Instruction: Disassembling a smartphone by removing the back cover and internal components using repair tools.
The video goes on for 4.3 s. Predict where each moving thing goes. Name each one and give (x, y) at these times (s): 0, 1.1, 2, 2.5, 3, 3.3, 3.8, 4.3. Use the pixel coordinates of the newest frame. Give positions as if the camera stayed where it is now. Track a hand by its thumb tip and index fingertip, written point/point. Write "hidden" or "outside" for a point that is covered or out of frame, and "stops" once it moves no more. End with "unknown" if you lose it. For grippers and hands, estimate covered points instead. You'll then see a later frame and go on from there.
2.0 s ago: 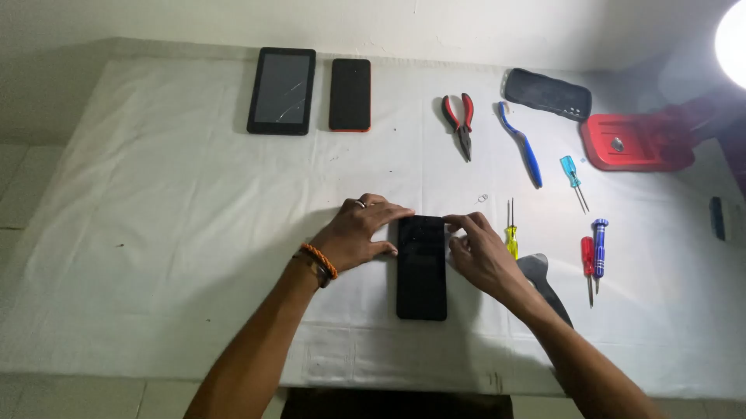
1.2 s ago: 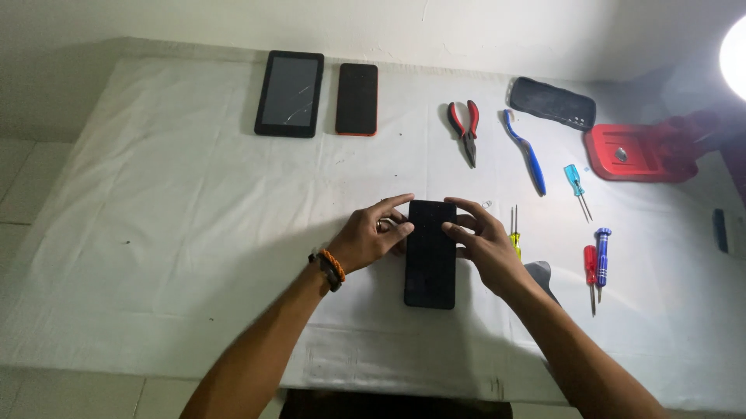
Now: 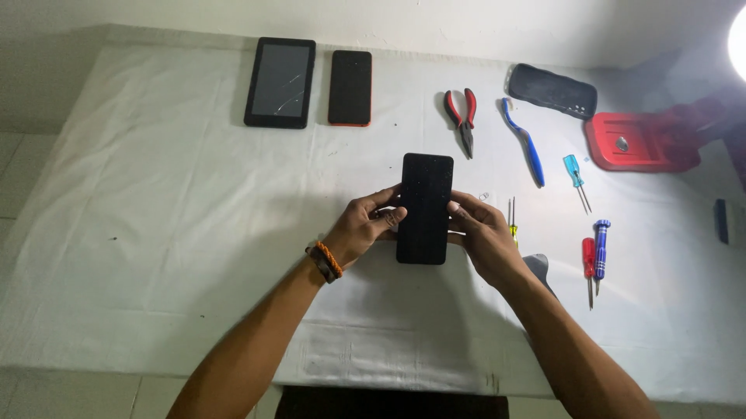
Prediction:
black smartphone body: (424, 208) (412, 215) (416, 216) (413, 210) stops
black phone screen panel: (424, 208) (412, 215) (416, 216) (413, 210) stops
left hand: (407, 211)/(410, 185) (395, 193)/(394, 201) (397, 195)/(398, 202) (392, 192)/(395, 197) (395, 194)/(398, 196) (394, 196)/(398, 198) (393, 195)/(398, 198) (392, 196)/(392, 201)
right hand: (448, 204)/(438, 189) (435, 210)/(425, 193) (447, 202)/(431, 196) (442, 217)/(443, 203) (439, 213)/(445, 210) (452, 209)/(458, 207) (465, 202)/(463, 203) (484, 201)/(486, 197)

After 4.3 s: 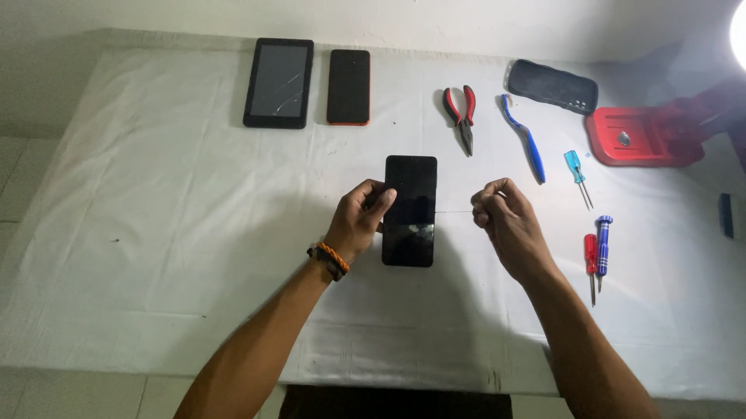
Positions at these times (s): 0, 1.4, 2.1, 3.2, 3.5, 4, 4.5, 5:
left hand: (392, 194)/(392, 200) (397, 190)/(402, 189) (375, 179)/(424, 193) (385, 188)/(400, 188) (390, 180)/(406, 178) (370, 179)/(420, 180) (369, 173)/(414, 168) (382, 185)/(408, 172)
right hand: (484, 198)/(486, 194) (434, 217)/(431, 201) (397, 249)/(396, 212) (438, 211)/(426, 182) (425, 225)/(414, 195) (410, 260)/(393, 251) (454, 227)/(438, 225) (402, 241)/(415, 209)

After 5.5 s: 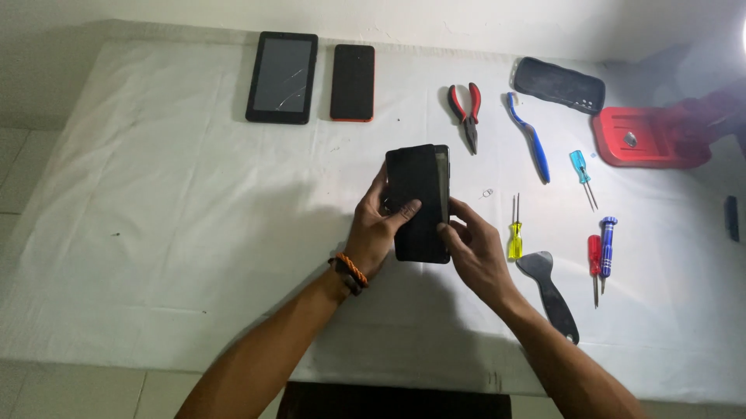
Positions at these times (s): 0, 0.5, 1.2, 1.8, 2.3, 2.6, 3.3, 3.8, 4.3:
black smartphone body: (424, 205) (415, 204) (416, 204) (407, 214) (408, 214) (416, 201) (425, 221) (428, 224) (433, 228)
black phone screen panel: (415, 204) (415, 204) (416, 205) (416, 203) (416, 202) (416, 201) (425, 221) (427, 224) (434, 228)
left hand: (421, 198)/(393, 155) (420, 197)/(400, 167) (411, 194)/(405, 164) (415, 195)/(382, 160) (406, 187)/(392, 158) (419, 194)/(402, 159) (432, 198)/(455, 204) (417, 190)/(441, 204) (419, 191)/(442, 201)
right hand: (439, 225)/(438, 195) (431, 223)/(425, 194) (431, 224)/(429, 194) (406, 243)/(417, 201) (403, 243)/(417, 197) (438, 221)/(437, 189) (452, 205)/(461, 168) (446, 211)/(459, 172) (448, 212)/(466, 182)

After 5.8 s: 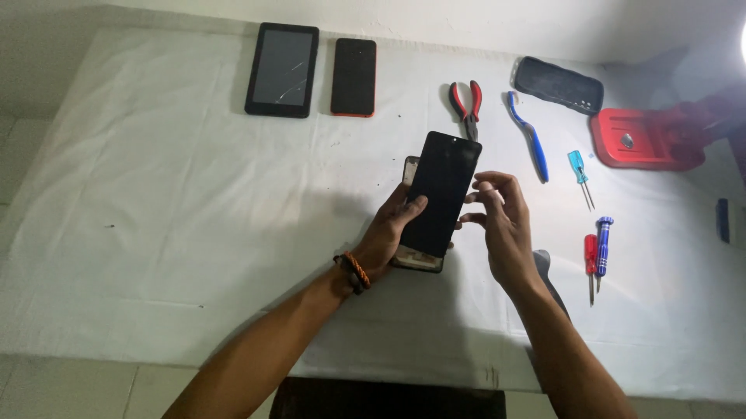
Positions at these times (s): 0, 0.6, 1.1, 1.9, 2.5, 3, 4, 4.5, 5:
black smartphone body: (422, 216) (420, 207) (447, 193) (438, 199) (410, 203) (405, 197) (404, 194) (417, 201) (422, 213)
black phone screen panel: (441, 194) (445, 198) (281, 168) (269, 195) stops
left hand: (428, 194)/(427, 168) (433, 198)/(436, 189) (276, 169)/(270, 166) (327, 164)/(319, 152) (421, 191)/(407, 173) (382, 175)/(419, 172) (379, 173)/(422, 169) (411, 190)/(409, 156) (429, 209)/(411, 162)
right hand: (485, 182)/(478, 173) (439, 206)/(435, 195) (462, 197)/(467, 176) (454, 202)/(460, 181) (426, 216)/(417, 190) (410, 241)/(401, 219) (556, 205)/(550, 206) (447, 220)/(445, 201) (427, 233)/(430, 204)

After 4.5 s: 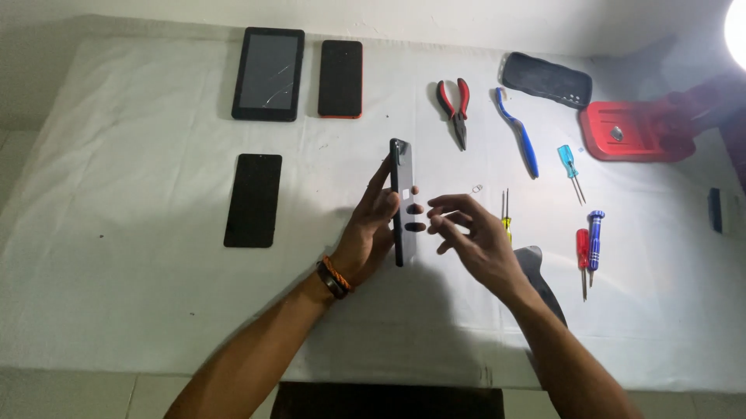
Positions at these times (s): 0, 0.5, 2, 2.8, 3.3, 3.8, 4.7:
black smartphone body: (402, 201) (409, 213) (381, 192) (388, 196) (395, 208) (396, 208) (385, 195)
left hand: (395, 191)/(394, 156) (414, 209)/(396, 162) (358, 171)/(399, 169) (388, 188)/(398, 183) (399, 196)/(408, 193) (410, 202)/(408, 194) (402, 199)/(387, 179)
right hand: (433, 220)/(432, 200) (413, 233)/(416, 204) (411, 245)/(397, 236) (421, 244)/(407, 239) (412, 252)/(408, 251) (412, 247)/(410, 250) (426, 221)/(412, 216)

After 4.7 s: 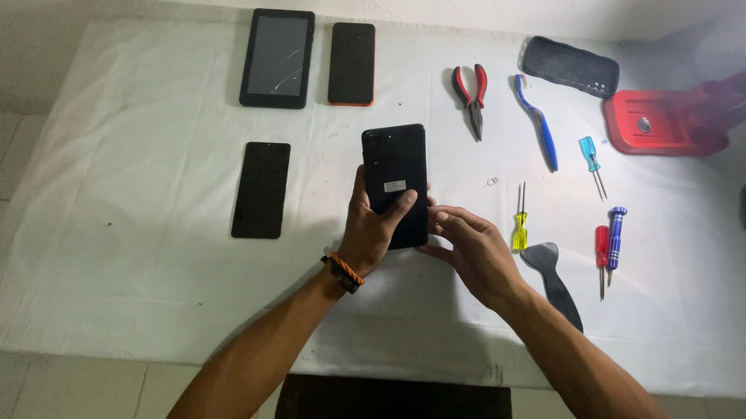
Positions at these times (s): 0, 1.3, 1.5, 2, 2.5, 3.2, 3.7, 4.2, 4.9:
black smartphone body: (395, 187) (395, 188) (397, 191) (399, 193) (418, 205) (405, 197) (403, 194) (408, 200) (427, 212)
left hand: (414, 192)/(398, 171) (410, 190)/(396, 165) (413, 194)/(400, 168) (424, 194)/(407, 168) (443, 212)/(427, 182) (426, 200)/(411, 173) (419, 193)/(404, 168) (419, 194)/(405, 175) (452, 218)/(443, 192)
right hand: (437, 215)/(423, 209) (437, 221)/(423, 206) (437, 221)/(426, 212) (426, 225)/(429, 213) (445, 209)/(445, 194) (432, 216)/(436, 194) (441, 210)/(434, 195) (443, 213)/(433, 207) (459, 190)/(462, 182)

